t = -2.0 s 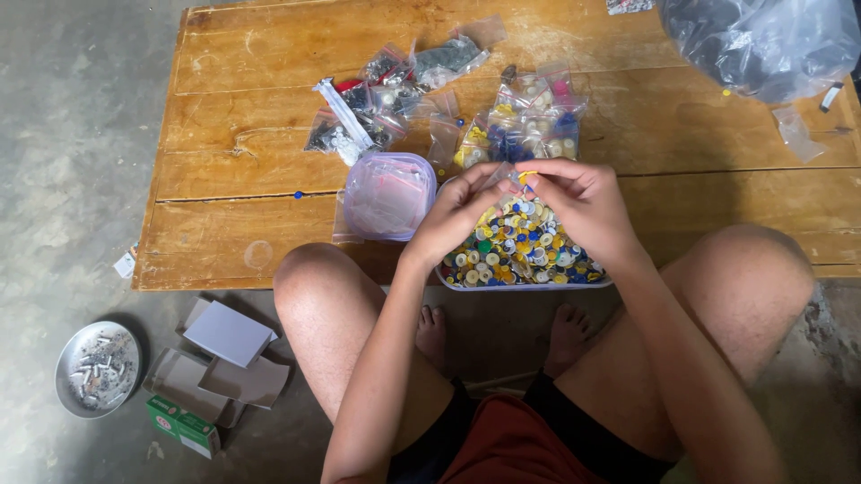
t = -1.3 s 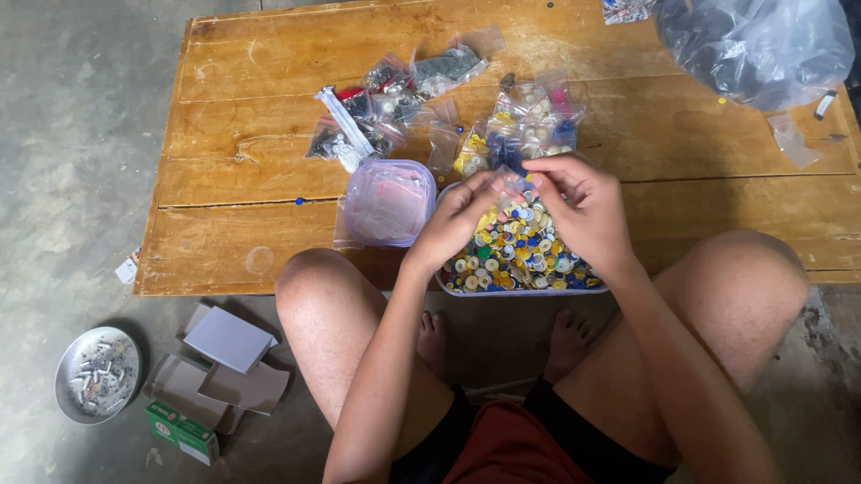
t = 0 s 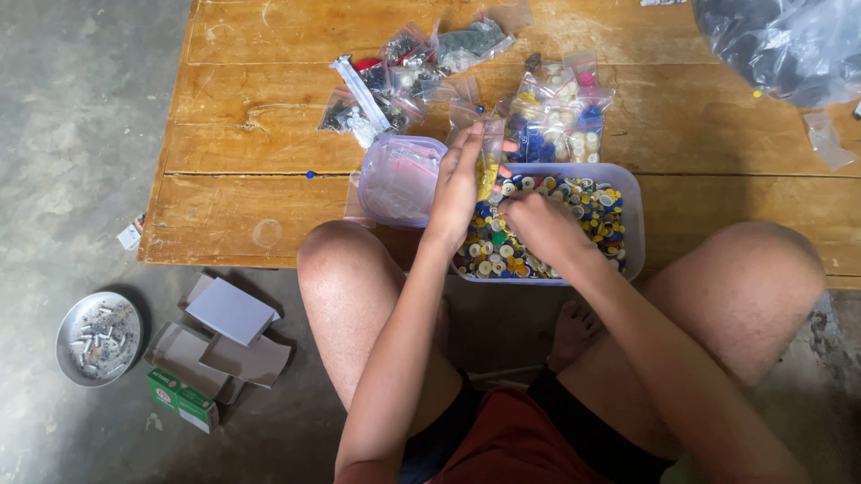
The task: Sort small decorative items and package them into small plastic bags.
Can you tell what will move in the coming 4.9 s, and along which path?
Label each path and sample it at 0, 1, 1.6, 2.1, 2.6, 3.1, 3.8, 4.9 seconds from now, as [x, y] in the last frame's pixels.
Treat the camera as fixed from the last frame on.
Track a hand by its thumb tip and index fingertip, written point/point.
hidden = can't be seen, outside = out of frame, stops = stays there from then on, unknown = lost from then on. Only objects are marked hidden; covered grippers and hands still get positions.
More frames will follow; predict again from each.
small clear zip bag of yellow buttons: [490, 161] [533, 179] [528, 177] [535, 169] [531, 166] [483, 137] [520, 139] [525, 171]
left hand: [477, 126]/[502, 127] [551, 171]/[554, 166] [530, 150]/[544, 154] [540, 194]/[543, 164] [548, 188]/[543, 179] [481, 127]/[497, 122] [529, 149]/[540, 126] [542, 183]/[548, 149]
right hand: [508, 217]/[503, 217] [558, 167]/[546, 154] [546, 166]/[540, 166] [559, 166]/[552, 170] [586, 138]/[572, 141] [534, 211]/[538, 189] [535, 217]/[574, 194] [499, 219]/[497, 225]

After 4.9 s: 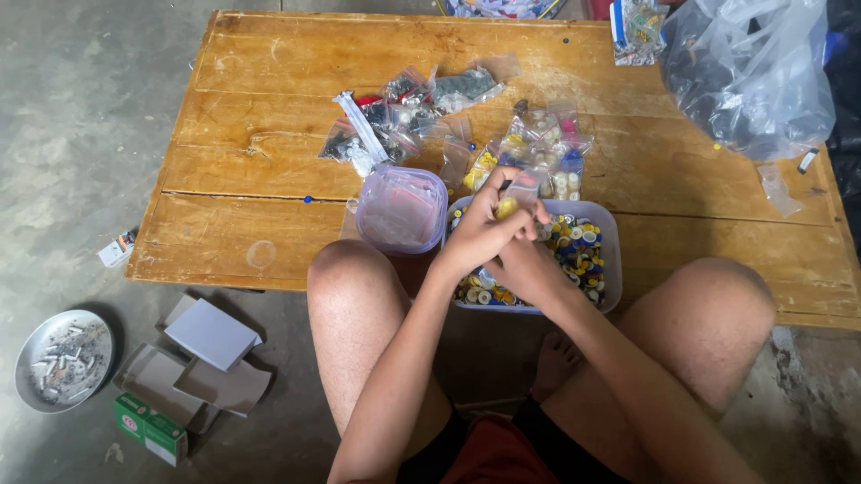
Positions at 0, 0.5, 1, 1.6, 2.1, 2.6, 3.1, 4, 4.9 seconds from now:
small clear zip bag of yellow buttons: [514, 203] [505, 199] [491, 190] [501, 203] [481, 197] [483, 192] [471, 195] [484, 197] [481, 194]
left hand: [529, 214]/[535, 184] [518, 183]/[521, 154] [505, 185]/[506, 160] [511, 181]/[518, 169] [474, 168]/[496, 163] [467, 159]/[496, 152] [459, 161]/[479, 158] [476, 166]/[493, 152] [466, 163]/[490, 151]
right hand: [488, 247]/[487, 252] [468, 288]/[472, 236] [496, 257]/[481, 236] [512, 249]/[508, 237] [514, 249]/[510, 238] [508, 239]/[500, 232] [491, 262]/[477, 249] [507, 253]/[501, 246] [513, 255]/[511, 243]

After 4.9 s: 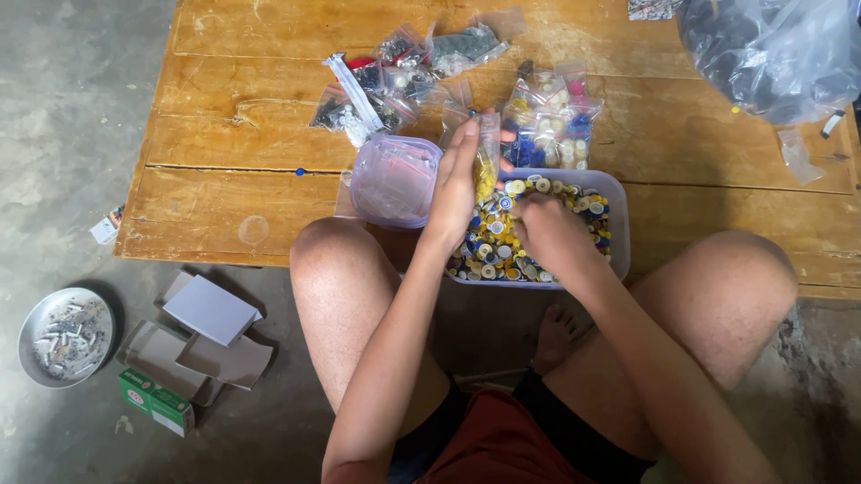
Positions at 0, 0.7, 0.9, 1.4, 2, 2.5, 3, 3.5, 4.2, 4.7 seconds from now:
small clear zip bag of yellow buttons: [486, 161] [479, 159] [479, 159] [499, 177] [518, 183] [515, 182] [519, 181] [521, 184] [524, 187] [523, 195]
left hand: [469, 127]/[495, 113] [456, 120]/[494, 120] [459, 122]/[495, 125] [518, 178]/[508, 153] [546, 200]/[541, 158] [541, 198]/[537, 155] [542, 200]/[541, 153] [544, 207]/[545, 158] [550, 209]/[551, 164] [539, 216]/[540, 172]
right hand: [519, 226]/[516, 214] [501, 230]/[495, 215] [508, 222]/[501, 216] [545, 180]/[538, 167] [553, 168]/[549, 153] [554, 172]/[553, 160] [555, 174]/[560, 164] [552, 176]/[555, 168] [552, 185]/[540, 179] [555, 192]/[543, 176]

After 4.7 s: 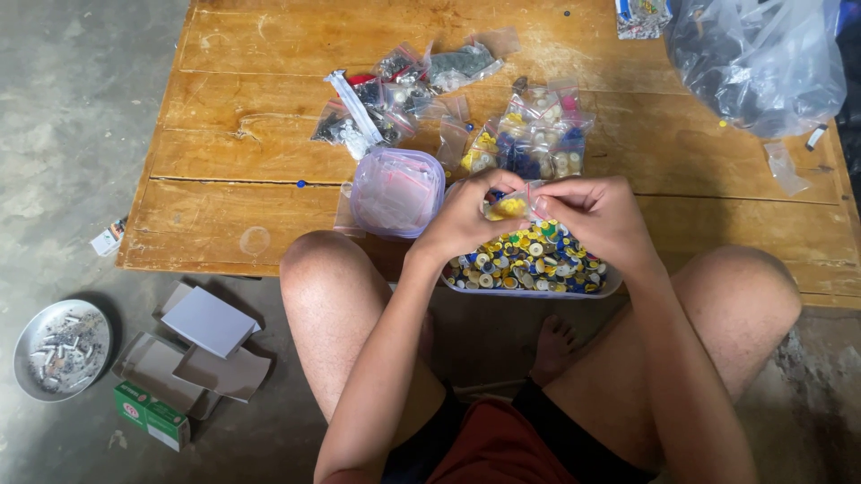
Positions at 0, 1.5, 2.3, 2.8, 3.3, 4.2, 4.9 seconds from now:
small clear zip bag of yellow buttons: [513, 206] [517, 201] [526, 191] [482, 162] [474, 156] [499, 189] [510, 206]
left hand: [528, 226]/[528, 184] [521, 212]/[529, 186] [526, 201]/[533, 174] [483, 156]/[484, 123] [486, 152]/[497, 136] [521, 190]/[513, 181] [526, 220]/[523, 207]
right hand: [544, 203]/[532, 188] [543, 202]/[535, 195] [558, 178]/[548, 174] [550, 219]/[541, 209] [522, 240]/[514, 226] [527, 206]/[523, 193] [540, 203]/[531, 187]

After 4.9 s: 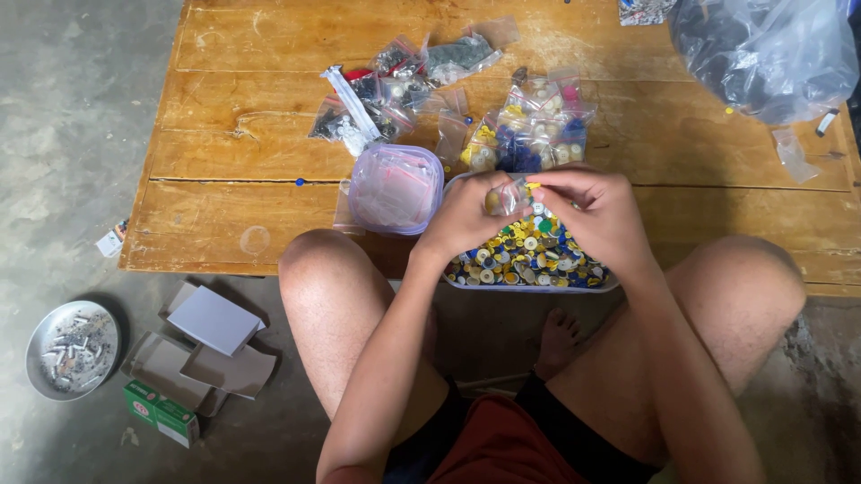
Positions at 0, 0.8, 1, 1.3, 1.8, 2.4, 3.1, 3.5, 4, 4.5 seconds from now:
small clear zip bag of yellow buttons: [507, 199] [521, 193] [520, 191] [514, 191] [520, 194] [494, 163] [471, 154] [442, 171] [474, 164] [479, 164]
left hand: [524, 213]/[521, 200] [541, 209]/[536, 190] [542, 207]/[537, 189] [538, 210]/[535, 185] [522, 214]/[538, 173] [503, 167]/[508, 141] [470, 129]/[473, 129] [425, 142]/[451, 148] [463, 134]/[485, 140] [469, 134]/[488, 139]
right hand: [538, 195]/[529, 180] [562, 185]/[538, 168] [555, 187]/[543, 167] [540, 190]/[530, 166] [548, 200]/[534, 160] [555, 208]/[547, 195] [477, 262]/[471, 253] [498, 228]/[496, 224] [493, 240]/[488, 230] [488, 241]/[486, 228]

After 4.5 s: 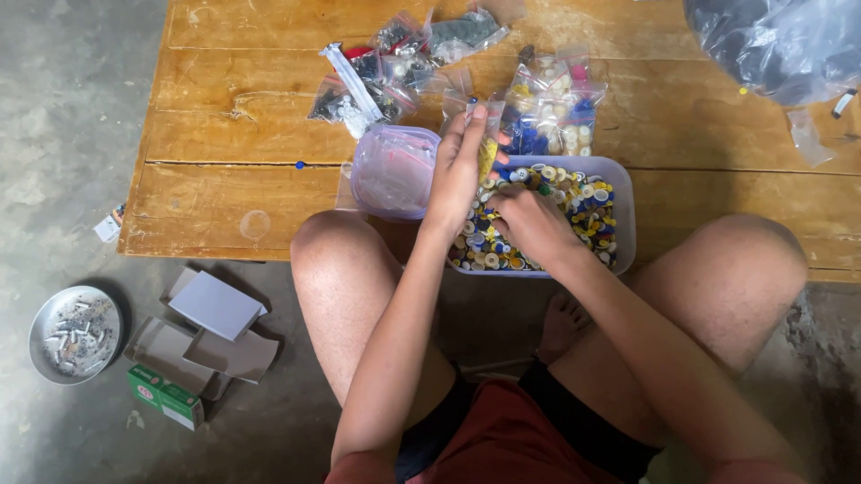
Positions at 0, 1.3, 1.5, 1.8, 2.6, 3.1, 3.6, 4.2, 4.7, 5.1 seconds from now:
small clear zip bag of yellow buttons: [488, 142] [489, 161] [491, 158] [496, 156] [516, 167] [530, 162] [534, 155] [528, 155] [548, 163] [521, 166]
yellow button: hidden [518, 185] [525, 178] [528, 176] [556, 142] [555, 141] [559, 133] [548, 141] hidden hidden
left hand: [479, 110]/[498, 117] [515, 175]/[508, 152] [519, 174]/[515, 149] [526, 166]/[521, 145] [547, 181]/[529, 154] [559, 164]/[542, 147] [566, 167]/[550, 147] [556, 167]/[545, 149] [577, 171]/[574, 164] [540, 136]/[549, 141]
right hand: [495, 224]/[493, 211] [514, 194]/[518, 184] [529, 186]/[526, 180] [536, 183]/[534, 173] [555, 151]/[548, 144] [553, 150]/[548, 138] [562, 140]/[548, 134] [555, 142]/[547, 145] [568, 144]/[574, 161] [615, 119]/[590, 132]

